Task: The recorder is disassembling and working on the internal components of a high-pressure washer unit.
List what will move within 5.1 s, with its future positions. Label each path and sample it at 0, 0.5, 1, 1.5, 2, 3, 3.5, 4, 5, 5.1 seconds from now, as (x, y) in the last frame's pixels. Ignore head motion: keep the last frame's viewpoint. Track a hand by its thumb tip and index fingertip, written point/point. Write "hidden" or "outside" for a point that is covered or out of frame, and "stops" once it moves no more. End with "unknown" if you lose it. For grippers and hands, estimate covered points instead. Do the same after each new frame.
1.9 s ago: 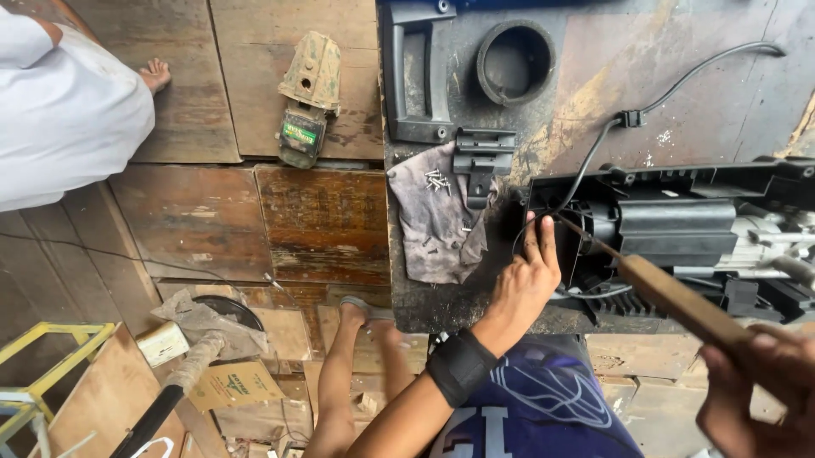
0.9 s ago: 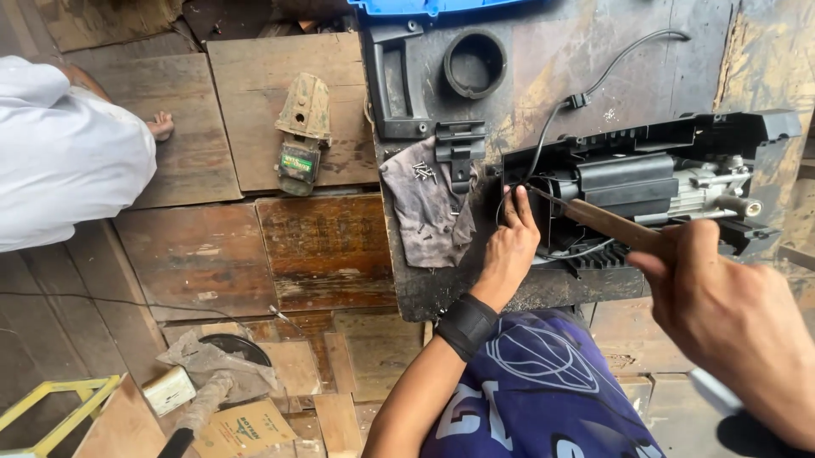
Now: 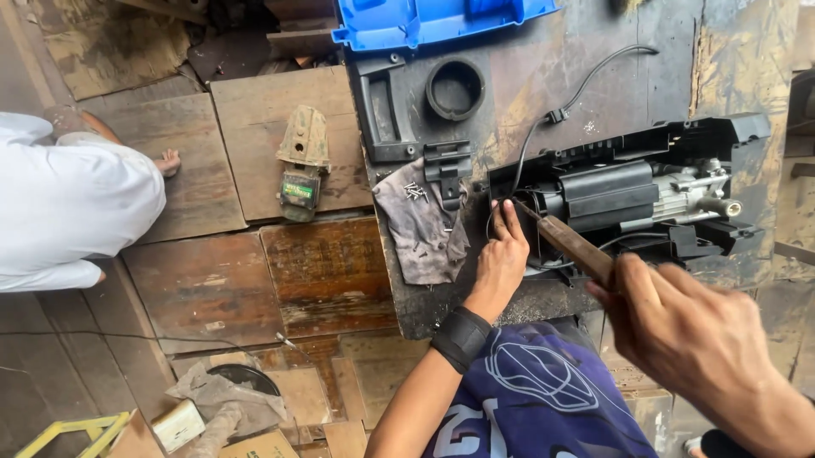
wooden-handled screwdriver: (569, 242) (571, 235) (588, 236) (594, 227) (586, 224) (605, 216) (611, 224) (589, 222) (581, 224) (590, 223)
left hand: (501, 242)/(502, 202) (503, 247)/(502, 203) (504, 250)/(504, 204) (501, 244)/(510, 210) (506, 240)/(515, 209) (513, 236)/(521, 209) stops
right hand: (607, 287)/(629, 272) (621, 297)/(613, 239) (637, 279)/(653, 245) (629, 261)/(662, 253) (628, 247)/(659, 250) (644, 241)/(647, 211) (668, 257)/(631, 230) (645, 253)/(614, 217) (647, 267)/(612, 233) (671, 267)/(619, 243)

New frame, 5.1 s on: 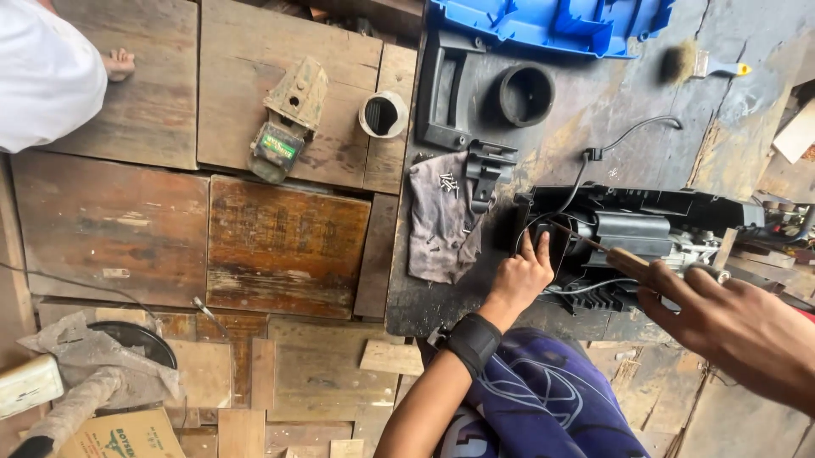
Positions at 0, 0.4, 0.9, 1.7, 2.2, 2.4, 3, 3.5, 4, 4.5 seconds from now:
wooden-handled screwdriver: (624, 261) (633, 272) (628, 260) (646, 269) (637, 265) (647, 253) (643, 269) (640, 268) (629, 263) (635, 266)
right hand: (692, 314)/(648, 285) (692, 326)/(657, 301) (665, 298)/(655, 280) (701, 313)/(670, 299) (696, 315)/(662, 289) (701, 290)/(679, 284) (700, 312)/(675, 297) (696, 314)/(673, 301) (677, 296)/(667, 267) (690, 307)/(658, 287)

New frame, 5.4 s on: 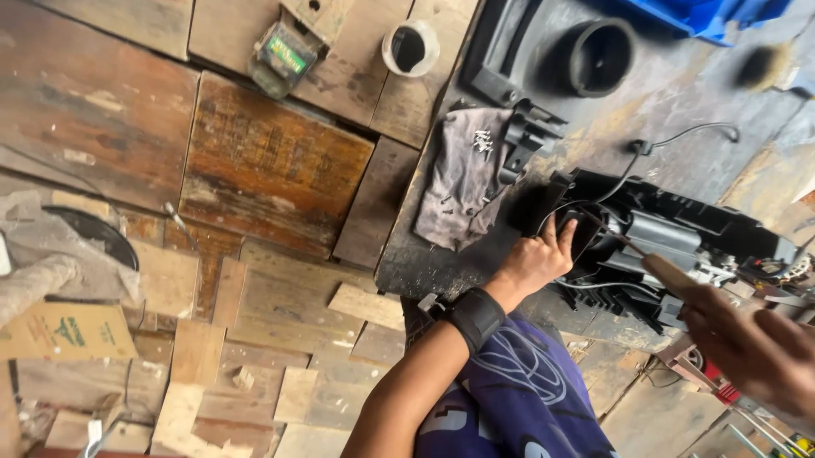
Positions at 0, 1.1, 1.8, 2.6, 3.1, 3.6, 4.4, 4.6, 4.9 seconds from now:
wooden-handled screwdriver: (665, 272) (665, 275) (651, 274) (791, 367) (647, 395) (637, 409) (677, 343) (682, 333) (693, 323)
left hand: (547, 236)/(568, 216) (539, 239)/(561, 216) (531, 239)/(556, 214) (546, 263)/(575, 222) (558, 263)/(595, 218) (551, 252)/(586, 204) (547, 247)/(580, 185) (544, 249)/(575, 186) (554, 252)/(585, 187)
right hand: (724, 334)/(704, 314) (695, 319)/(695, 281) (676, 317)/(658, 286) (787, 387)/(796, 383) (652, 419)/(664, 410) (641, 436)/(656, 426) (676, 385)/(693, 373) (680, 370)/(696, 357) (687, 359)/(698, 349)

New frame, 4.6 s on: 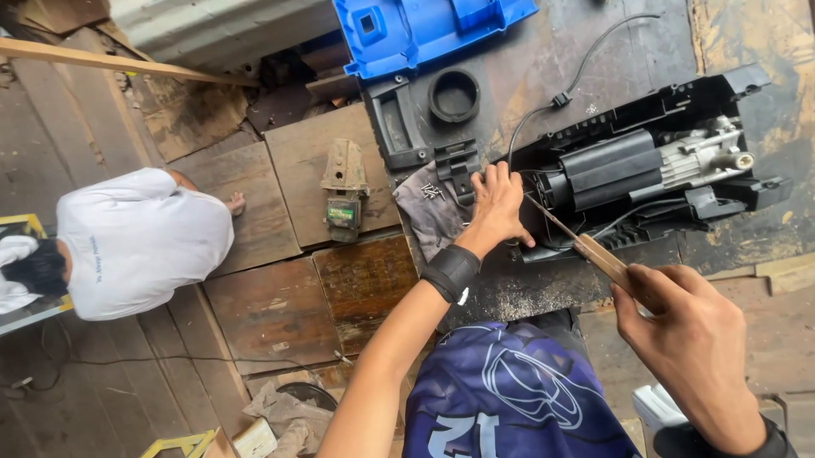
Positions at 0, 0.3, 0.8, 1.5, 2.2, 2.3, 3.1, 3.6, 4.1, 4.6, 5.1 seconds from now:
wooden-handled screwdriver: (593, 252) (586, 238) (544, 225) (546, 239) (545, 234) (551, 240) (557, 233) (557, 235) (569, 235) (568, 238) (563, 243)
left hand: (531, 245)/(513, 184) (538, 243)/(519, 180) (538, 250)/(519, 192) (530, 247)/(518, 187) (525, 245)/(507, 184) (527, 244)/(508, 183) (533, 236)/(513, 179) (532, 244)/(512, 180) (535, 243)/(518, 181) (535, 226)/(516, 185) (533, 224)/(515, 182)
right hand: (617, 287)/(630, 266) (602, 273)/(617, 257) (558, 236)/(577, 246) (558, 264)/(567, 250) (556, 255)/(573, 247) (552, 256)/(572, 244) (550, 249)/(577, 243) (558, 252)/(584, 244) (579, 248)/(602, 247) (558, 252)/(598, 250) (575, 260)/(593, 255)

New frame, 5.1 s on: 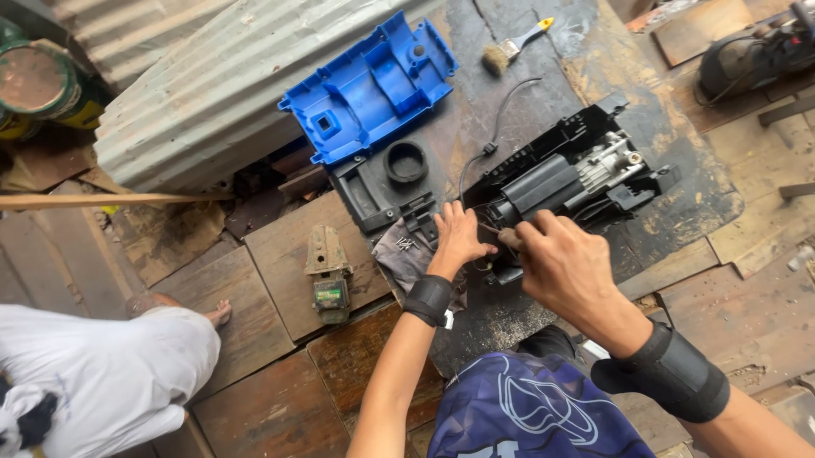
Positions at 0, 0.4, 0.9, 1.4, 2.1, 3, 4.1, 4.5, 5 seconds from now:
wooden-handled screwdriver: (507, 237) (514, 234) (518, 236) (519, 233) (539, 234) (556, 237) (541, 231) (528, 228) (513, 220)
left hand: (496, 252)/(471, 222) (495, 248)/(471, 219) (500, 253)/(474, 223) (501, 251)/(475, 221) (494, 228)/(483, 211) (473, 210)/(484, 210) (478, 215)/(481, 207) stops
right hand: (520, 246)/(532, 239) (517, 248)/(533, 228) (527, 240)/(543, 234) (546, 249)/(542, 245) (566, 250)/(567, 248) (583, 254)/(586, 251) (560, 248)/(567, 244) (547, 243)/(553, 240) (532, 230)/(532, 228)

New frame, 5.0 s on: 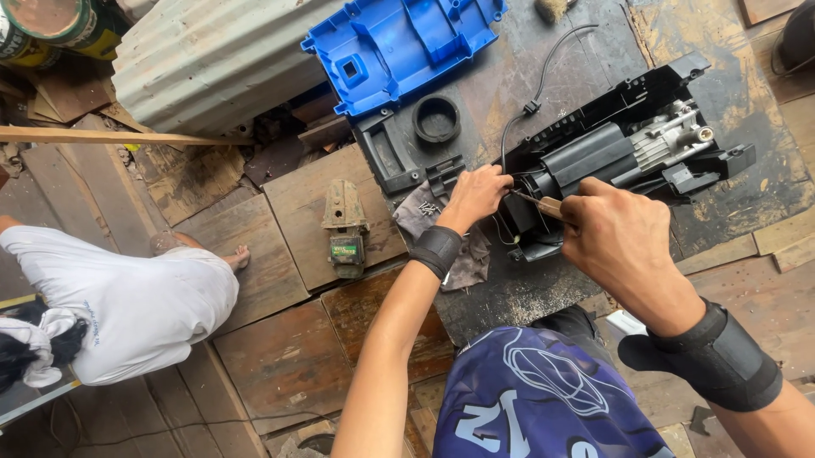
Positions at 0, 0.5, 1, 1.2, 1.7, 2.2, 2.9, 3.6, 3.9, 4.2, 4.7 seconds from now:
wooden-handled screwdriver: (548, 206) (545, 195) (533, 187) (532, 186) (528, 186) (529, 189) (557, 180) (514, 202) (509, 205) (492, 210) (492, 209)
thin metal hex key: hidden hidden hidden hidden hidden hidden hidden (465, 248) (468, 252) (467, 252) (462, 270)
left hand: (506, 190)/(509, 184) (503, 187)/(507, 184) (494, 193)/(506, 185) (493, 195)/(507, 185) (471, 199)/(476, 188) (550, 264)/(533, 226) (459, 270)/(452, 274) (473, 262)/(475, 269) (474, 268)/(470, 271) (470, 270)/(469, 275) (460, 285)/(457, 286)
right hand: (569, 220)/(568, 217) (563, 202)/(571, 200) (561, 202)/(534, 185) (557, 198)/(546, 182) (547, 189)/(548, 174) (555, 193)/(553, 176) (589, 184)/(598, 184) (536, 206)/(539, 204) (527, 204)/(528, 202) (510, 213)/(509, 211) (513, 210)/(514, 208)

